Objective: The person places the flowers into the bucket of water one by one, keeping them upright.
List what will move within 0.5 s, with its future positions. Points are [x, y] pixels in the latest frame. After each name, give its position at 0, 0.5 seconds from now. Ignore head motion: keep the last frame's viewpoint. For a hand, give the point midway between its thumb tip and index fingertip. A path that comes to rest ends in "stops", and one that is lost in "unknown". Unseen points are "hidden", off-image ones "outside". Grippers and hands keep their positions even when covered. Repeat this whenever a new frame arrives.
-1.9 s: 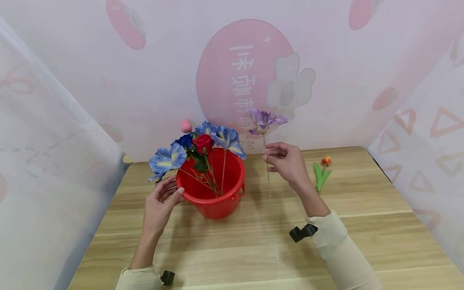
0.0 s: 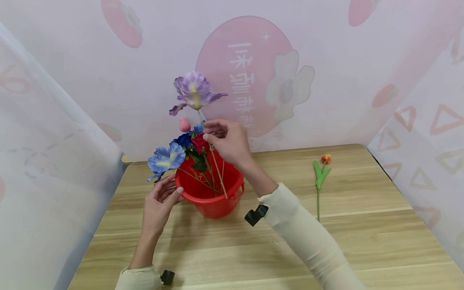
purple iris flower: [204, 126] [195, 128]

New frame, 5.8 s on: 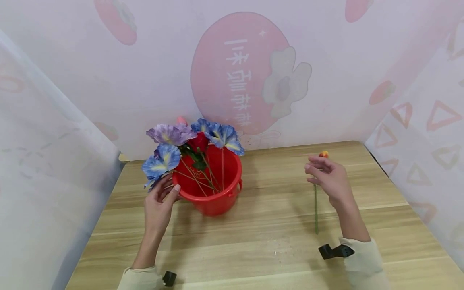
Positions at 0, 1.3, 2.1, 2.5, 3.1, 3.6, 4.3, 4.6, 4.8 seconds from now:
yellow and red tulip: [315, 185] [315, 185] [316, 184] [316, 184] [315, 183] [312, 176] [294, 158] [283, 151] [275, 147]
right hand: [297, 162] [306, 183] [305, 186] [305, 186] [307, 184] [304, 179] [285, 162] [276, 157] [267, 154]

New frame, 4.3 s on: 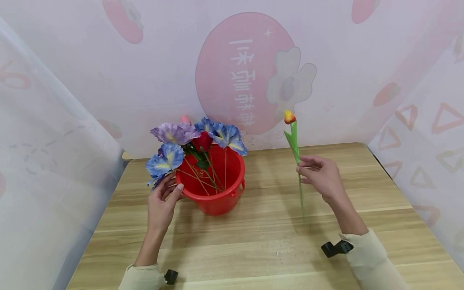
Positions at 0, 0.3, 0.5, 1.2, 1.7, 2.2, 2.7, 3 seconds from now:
yellow and red tulip: [298, 160] [287, 152] [280, 148] [255, 130] [238, 117] [222, 122] [214, 138] [213, 144]
right hand: [288, 163] [279, 158] [271, 155] [247, 141] [230, 127] [213, 130] [207, 143] [205, 147]

